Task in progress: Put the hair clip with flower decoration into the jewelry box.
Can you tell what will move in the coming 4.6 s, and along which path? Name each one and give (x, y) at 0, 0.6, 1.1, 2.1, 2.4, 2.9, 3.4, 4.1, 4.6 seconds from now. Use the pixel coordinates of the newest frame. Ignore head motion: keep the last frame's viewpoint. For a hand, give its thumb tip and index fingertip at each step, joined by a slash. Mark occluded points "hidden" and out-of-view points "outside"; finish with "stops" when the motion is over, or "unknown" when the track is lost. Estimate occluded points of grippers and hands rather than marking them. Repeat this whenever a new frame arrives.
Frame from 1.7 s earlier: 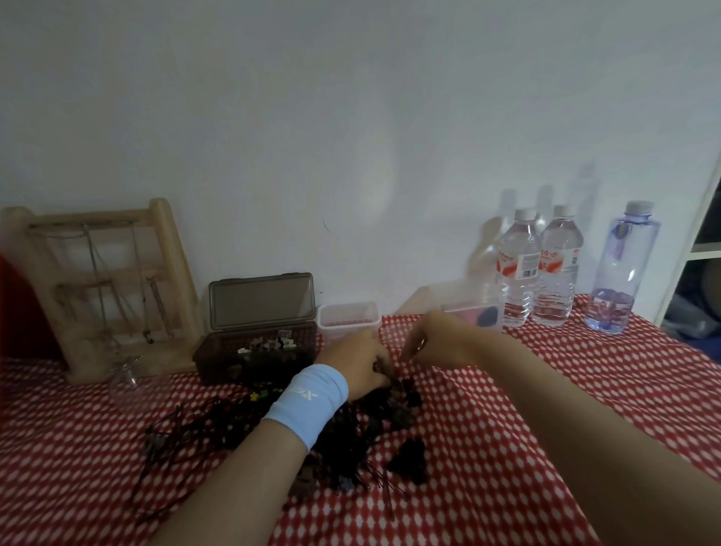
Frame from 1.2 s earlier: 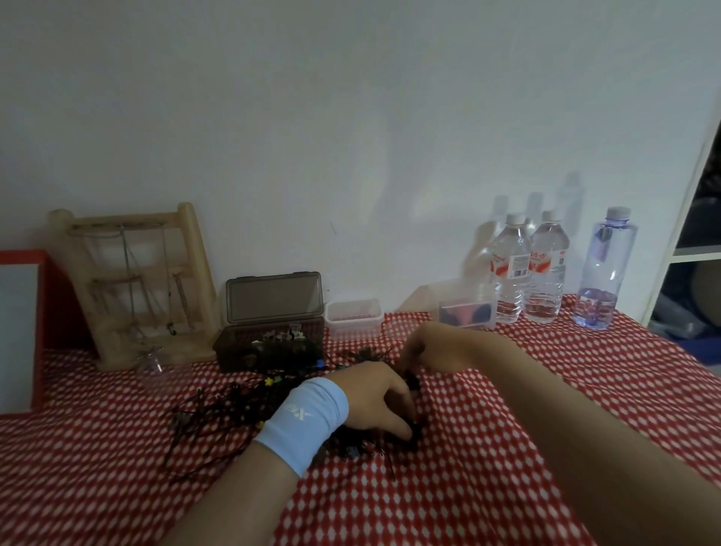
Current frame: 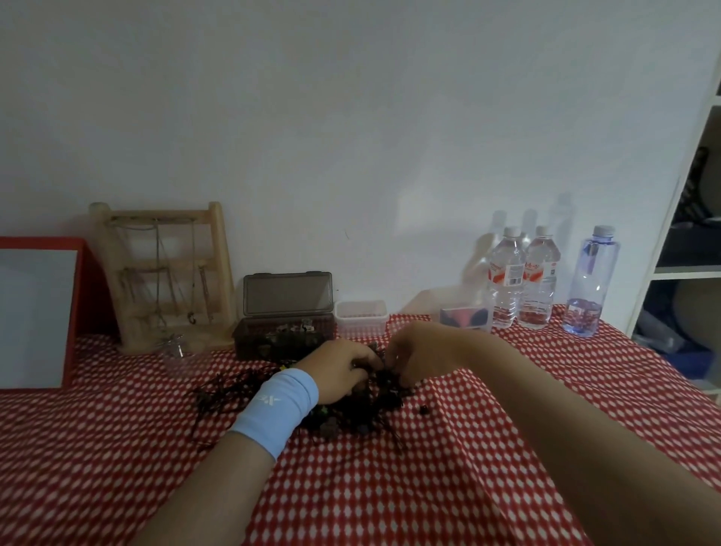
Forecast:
black flower hair clip: (365, 366) (340, 363) (283, 307) hidden hidden hidden hidden hidden hidden
brown flower hair clip: (329, 429) (329, 429) (329, 429) (329, 429) (329, 429) (329, 429) (329, 429) (329, 429) (319, 416)
left hand: (363, 368)/(384, 363) (345, 371)/(356, 364) (285, 305)/(295, 297) (291, 360)/(296, 358) (315, 415)/(316, 401) (303, 372)/(309, 366) (285, 354)/(295, 346) (301, 357)/(309, 365) (317, 419)/(328, 403)
right hand: (402, 382)/(388, 371) (381, 388)/(370, 383) (322, 311)/(310, 313) (307, 362)/(296, 360) (323, 378)/(313, 371) (317, 364)/(297, 361) (299, 415)/(313, 406) (303, 401)/(319, 394) (324, 388)/(335, 391)

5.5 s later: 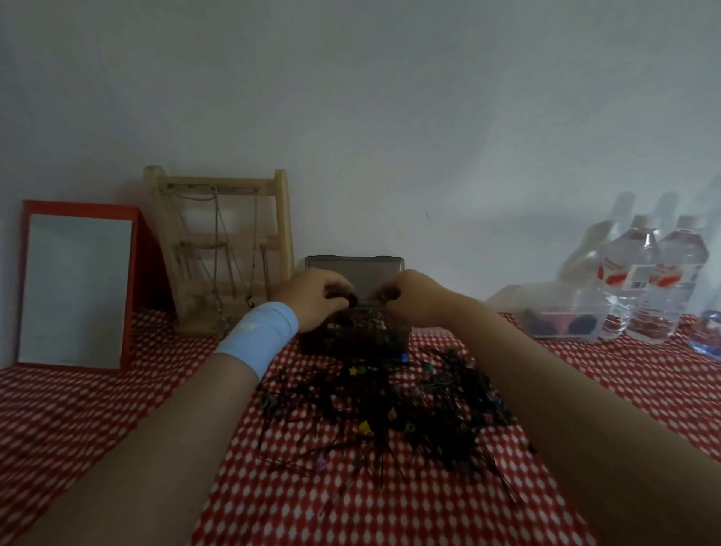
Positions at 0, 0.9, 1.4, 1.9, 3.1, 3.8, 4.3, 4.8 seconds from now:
small clear round container: (245, 353) (245, 353) (245, 353) (245, 353) (250, 343) (262, 350) (301, 361) hidden
left hand: (348, 301)/(356, 291) (270, 409)/(278, 401) (285, 312)/(288, 330) (346, 350)/(357, 346) (264, 355)/(250, 318) (274, 371)/(266, 319) (313, 375)/(309, 336) (333, 371)/(352, 371)
right hand: (389, 306)/(371, 302) (303, 361)/(284, 362) (292, 321)/(292, 311) (376, 342)/(365, 341) (281, 335)/(275, 328) (306, 358)/(297, 360) (351, 311)/(345, 300) (397, 356)/(370, 359)

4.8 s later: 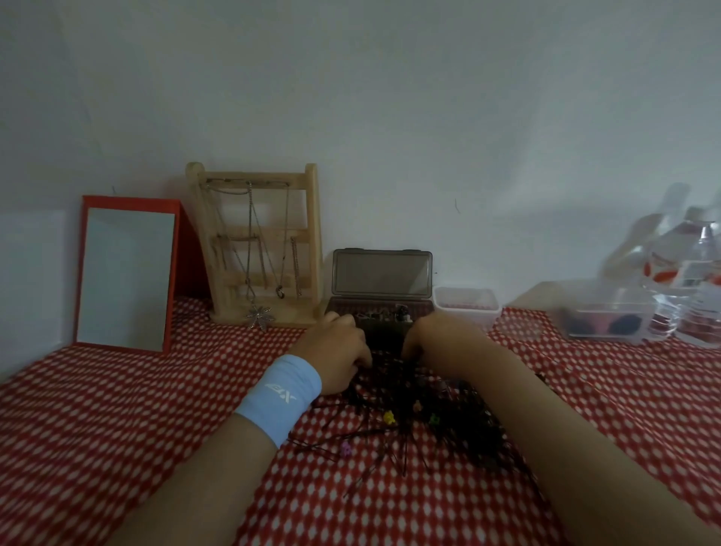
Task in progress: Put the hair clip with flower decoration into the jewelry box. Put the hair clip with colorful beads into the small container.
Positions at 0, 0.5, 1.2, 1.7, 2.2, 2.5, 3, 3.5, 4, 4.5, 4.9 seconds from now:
small clear round container: hidden hidden (311, 362) (327, 347) (377, 351) (382, 354) (382, 354) (382, 354) (382, 354) (378, 356) (385, 353)
small yellow hair clip: hidden (357, 361) (295, 364) hidden hidden hidden hidden hidden hidden hidden hidden
left hand: (359, 361)/(377, 363) (349, 361)/(358, 362) (324, 319)/(320, 309) (341, 359)/(331, 319) (385, 369)/(380, 321) (400, 414)/(406, 406) (392, 347)/(393, 342) (369, 426)/(369, 418) (370, 393)/(383, 379) (383, 364)/(363, 325) (392, 357)/(395, 313)
right hand: (424, 349)/(396, 352) (409, 361)/(398, 352) (400, 358)/(395, 346) (328, 332)/(315, 324) (404, 372)/(397, 368) (409, 405)/(405, 397) (409, 390)/(406, 386) (409, 396)/(409, 393) (406, 404)/(397, 393) (395, 335)/(382, 318) (439, 347)/(428, 346)

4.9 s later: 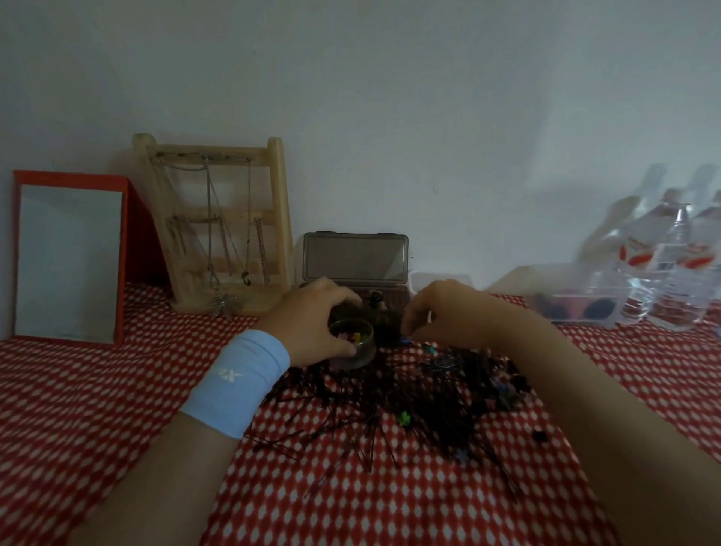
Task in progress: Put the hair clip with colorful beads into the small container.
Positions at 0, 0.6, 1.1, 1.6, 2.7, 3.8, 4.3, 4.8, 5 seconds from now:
small clear round container: (351, 343) (350, 345) (350, 345) (349, 347) (377, 345) (398, 342) stops
small green hair clip: (404, 419) (377, 373) (356, 338) hidden hidden hidden hidden hidden hidden
small teal hair clip: (429, 350) hidden hidden (406, 320) hidden (378, 350) stops
left hand: (361, 346)/(366, 300) (415, 420)/(421, 410) (367, 319)/(374, 315) (363, 323)/(332, 332) (386, 350)/(377, 305) (482, 454)/(489, 448) (503, 393)/(514, 388) (491, 381)/(494, 373) (448, 338)/(452, 333)
right hand: (411, 335)/(400, 334) (431, 344)/(427, 339) (427, 351)/(422, 348) (407, 325)/(395, 321) (400, 308)/(406, 316) (502, 399)/(480, 378) (527, 356)/(499, 358) (496, 350)/(479, 342) (468, 335)/(453, 329)

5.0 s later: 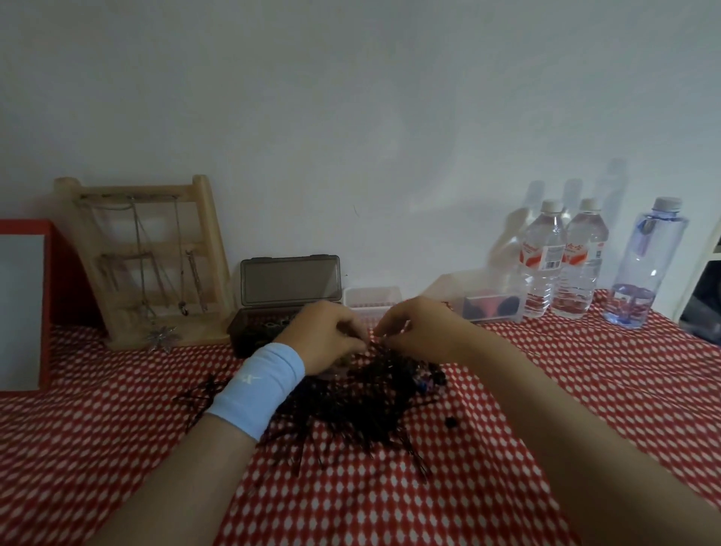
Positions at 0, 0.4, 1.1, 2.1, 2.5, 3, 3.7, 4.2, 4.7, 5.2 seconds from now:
left hand: (367, 344)/(370, 339) (319, 326)/(324, 319) (443, 376)/(451, 369) (382, 332)/(390, 327) (321, 303)/(326, 291) (393, 317)/(385, 308) (282, 309)/(285, 302) (295, 325)/(295, 315) (382, 314)/(391, 313) (387, 338)/(389, 340)
right hand: (386, 340)/(374, 336) (328, 302)/(319, 293) (436, 348)/(430, 348) (402, 344)/(392, 340) (366, 329)/(357, 323) (387, 325)/(383, 315) (312, 319)/(311, 316) (304, 318)/(290, 319) (394, 327)/(385, 328) (422, 341)/(408, 343)

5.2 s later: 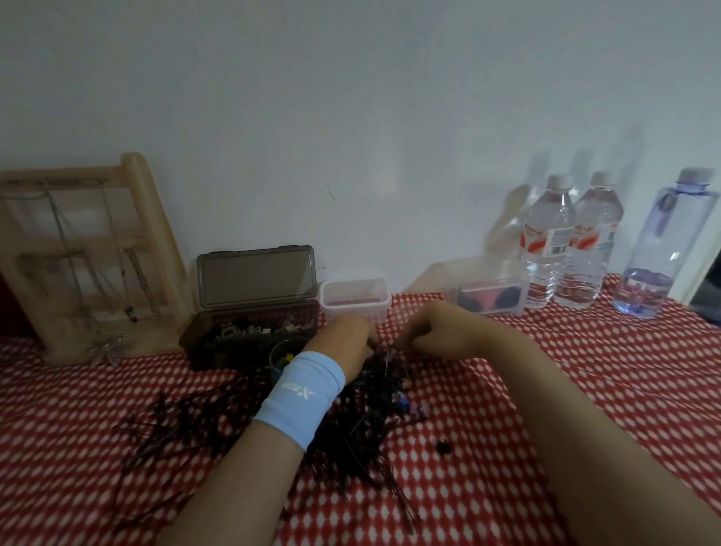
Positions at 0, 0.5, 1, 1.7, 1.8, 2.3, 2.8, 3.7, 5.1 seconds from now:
left hand: (370, 342)/(374, 343) (375, 317)/(380, 321) (415, 370)/(422, 361) (316, 297)/(323, 291) (291, 295)/(299, 288) (383, 338)/(390, 333) (384, 344)/(387, 349) (297, 327)/(302, 325) (398, 394)/(400, 383)
right hand: (411, 345)/(394, 347) (419, 353)/(400, 348) (410, 333)/(417, 344) (408, 350)/(386, 348) (406, 358)/(387, 354) (400, 347)/(388, 345) (403, 358)/(400, 350) (340, 327)/(331, 317) (399, 381)/(388, 370)

